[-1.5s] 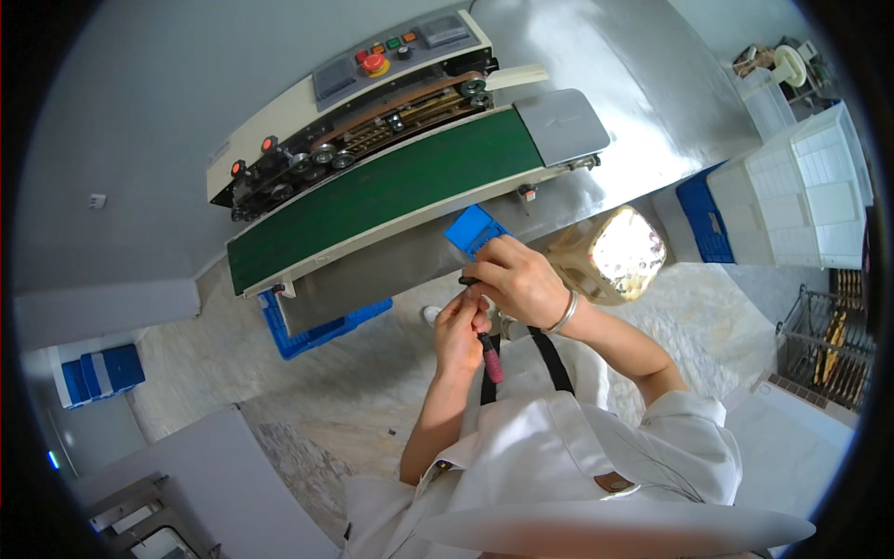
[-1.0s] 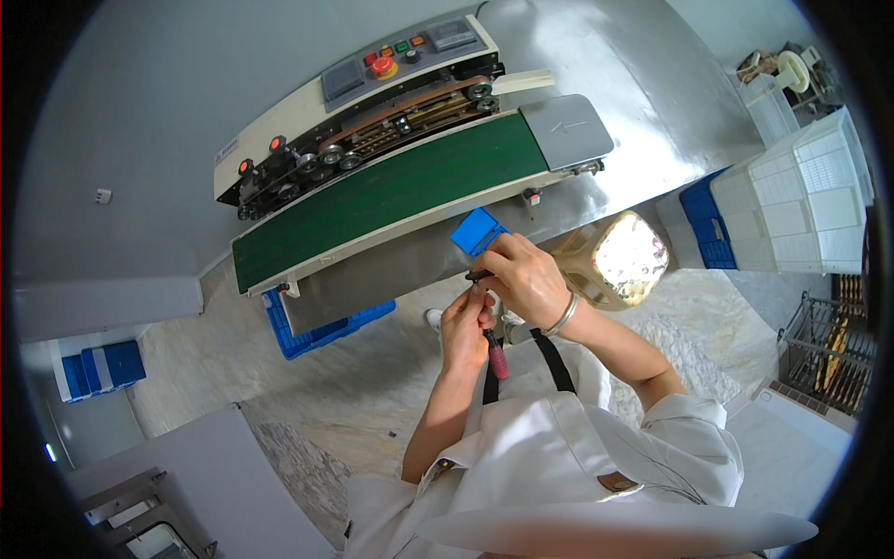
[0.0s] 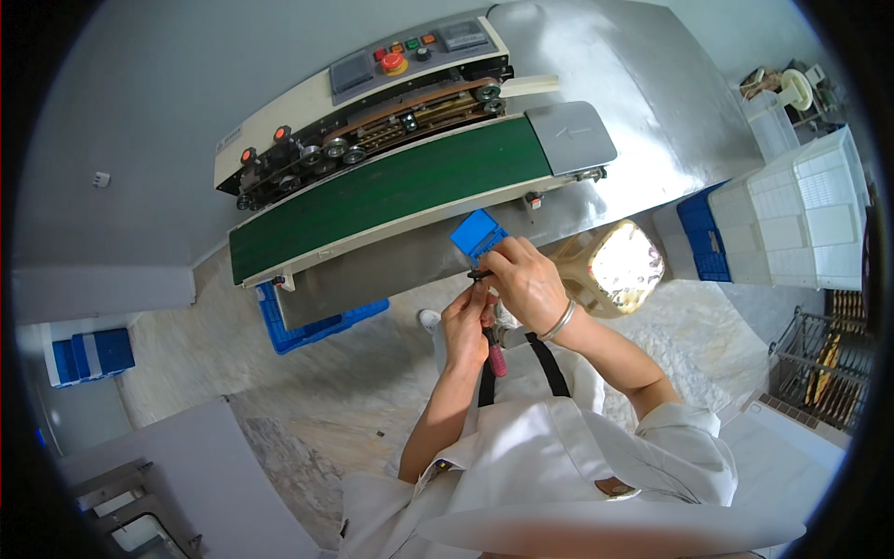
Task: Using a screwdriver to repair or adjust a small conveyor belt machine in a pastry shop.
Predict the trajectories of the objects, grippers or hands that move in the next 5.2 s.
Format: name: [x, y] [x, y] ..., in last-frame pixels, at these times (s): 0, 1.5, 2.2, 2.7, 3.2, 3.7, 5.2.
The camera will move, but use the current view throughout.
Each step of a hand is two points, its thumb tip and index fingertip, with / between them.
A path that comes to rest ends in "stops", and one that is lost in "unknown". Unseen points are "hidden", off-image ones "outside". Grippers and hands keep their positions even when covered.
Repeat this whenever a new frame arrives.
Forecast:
screwdriver with pink and black handle: [492, 342] [487, 336] [482, 339] [477, 341] [472, 342] [467, 344] [366, 248]
small dark metal printing wheel: [479, 275] [473, 267] [468, 273] [462, 273] [459, 274] [451, 273] [342, 195]
left hand: [480, 284]/[491, 288] [473, 279]/[483, 280] [468, 282]/[479, 283] [456, 285]/[467, 286] [450, 286]/[462, 286] [447, 288]/[456, 283] [340, 208]/[352, 204]
right hand: [497, 282]/[493, 270] [493, 273]/[492, 257] [486, 279]/[488, 265] [485, 279]/[486, 259] [479, 283]/[480, 265] [476, 281]/[480, 261] [375, 261]/[378, 260]

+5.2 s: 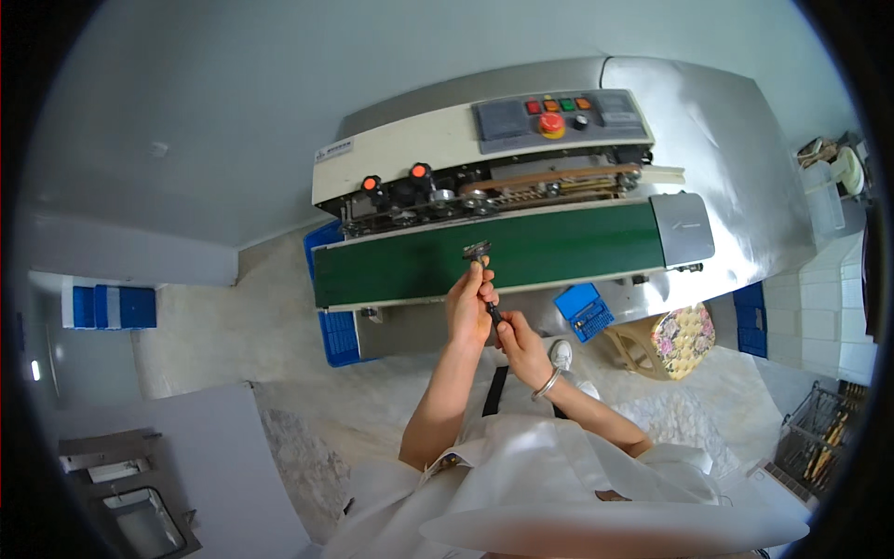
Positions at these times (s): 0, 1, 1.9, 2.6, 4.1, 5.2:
screwdriver with pink and black handle: [493, 312] [421, 286] [416, 285] [412, 284] [413, 279] [410, 276]
small dark metal printing wheel: [476, 252] [417, 234] [417, 227] [414, 224] [413, 227] hidden
left hand: [473, 266]/[485, 262] [411, 243]/[422, 245] [409, 234]/[424, 235] [408, 232]/[422, 233] [407, 230]/[423, 233] [405, 253]/[421, 257]
right hand: [501, 326]/[500, 322] [429, 297]/[434, 297] [425, 290]/[429, 291] [423, 286]/[424, 288] [426, 285]/[417, 285] [417, 285]/[411, 287]

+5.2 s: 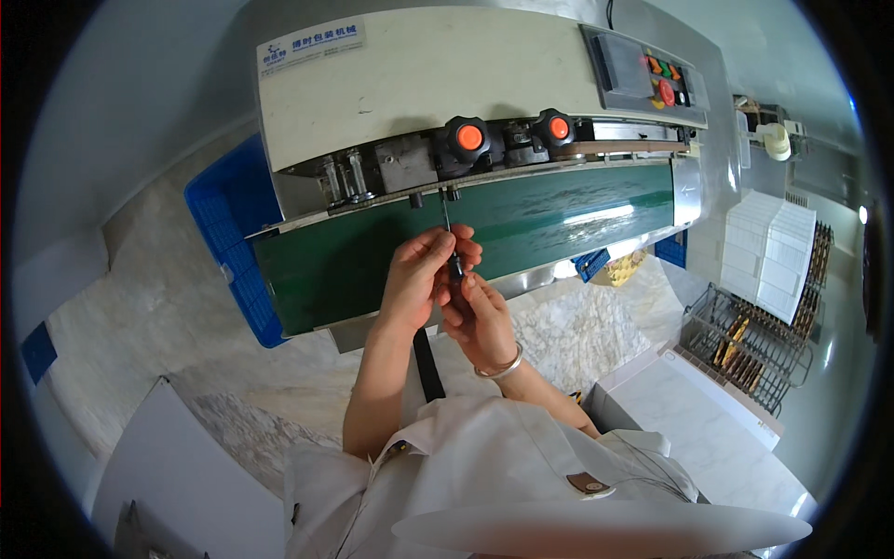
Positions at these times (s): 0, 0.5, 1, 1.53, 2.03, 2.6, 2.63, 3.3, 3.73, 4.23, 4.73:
screwdriver with pink and black handle: [455, 266] [457, 266] [461, 264] [463, 266] [457, 267] [455, 273] [455, 271] [538, 326] [516, 290] [503, 253] hidden
left hand: [449, 234]/[465, 234] [444, 228]/[464, 227] [447, 227]/[465, 230] [460, 250]/[470, 235] [456, 249]/[469, 235] [454, 247]/[466, 232] [452, 246]/[465, 231] [420, 181]/[437, 180] [471, 308]/[474, 307] [468, 325]/[464, 316] [476, 290]/[474, 283]
right hand: [471, 278]/[452, 277] [474, 280]/[457, 283] [471, 285]/[460, 280] [464, 292]/[460, 290] [466, 284]/[449, 294] [476, 277]/[453, 298] [475, 278]/[452, 299] [548, 343]/[532, 351] [519, 299]/[523, 288] [515, 271]/[523, 246] [668, 117]/[668, 95]

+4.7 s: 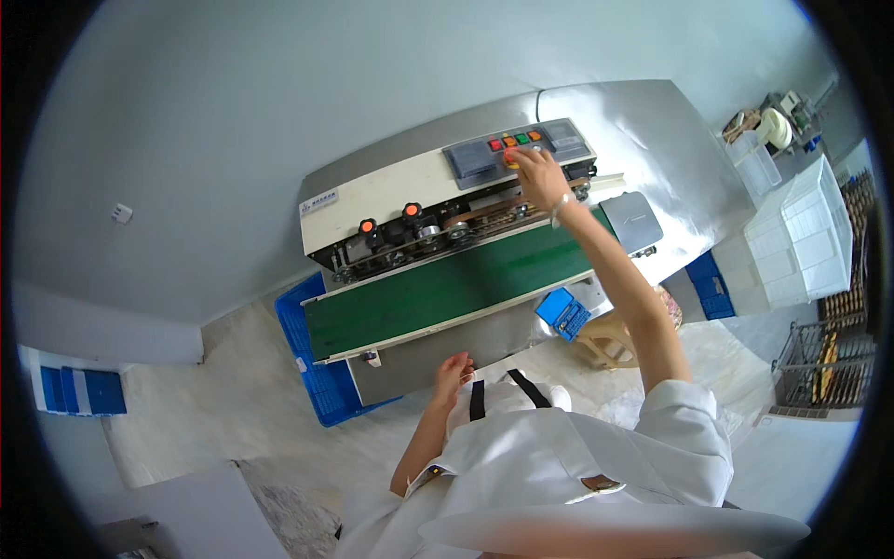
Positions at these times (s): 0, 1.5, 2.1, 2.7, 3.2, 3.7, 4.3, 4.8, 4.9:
left hand: [463, 357]/[466, 355] [435, 380]/[438, 396] [416, 387]/[431, 398] [556, 403]/[558, 370] [500, 359]/[496, 348] [491, 381]/[487, 377] [496, 382]/[496, 380] stops
right hand: [521, 168]/[513, 154] [571, 315]/[564, 317] [597, 276]/[582, 284] [540, 369]/[510, 366] [585, 327]/[587, 323] [592, 296]/[595, 295] [578, 322]/[581, 318] stops

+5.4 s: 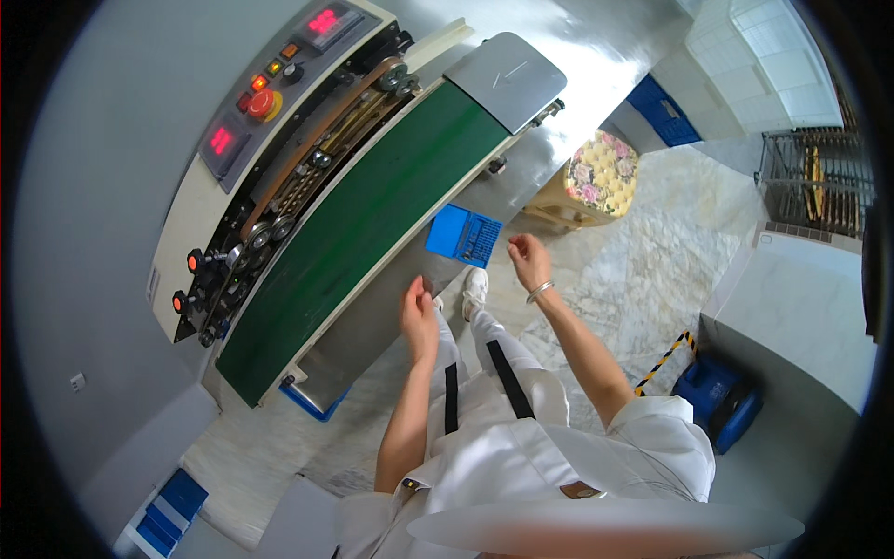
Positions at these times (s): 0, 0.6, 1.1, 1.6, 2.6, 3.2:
small blue hinged plastic case: [464, 236] [464, 242] [467, 237] [450, 216] [438, 219] [438, 219]
left hand: [427, 294]/[421, 281] [445, 259]/[431, 237] [466, 282]/[475, 251] [454, 254]/[452, 223] [465, 269]/[527, 255] [554, 285]/[533, 309]
right hand: [507, 248]/[510, 243] [491, 267]/[484, 252] [481, 268]/[473, 253] [494, 266]/[489, 258] [626, 319]/[569, 286] [568, 355]/[511, 307]

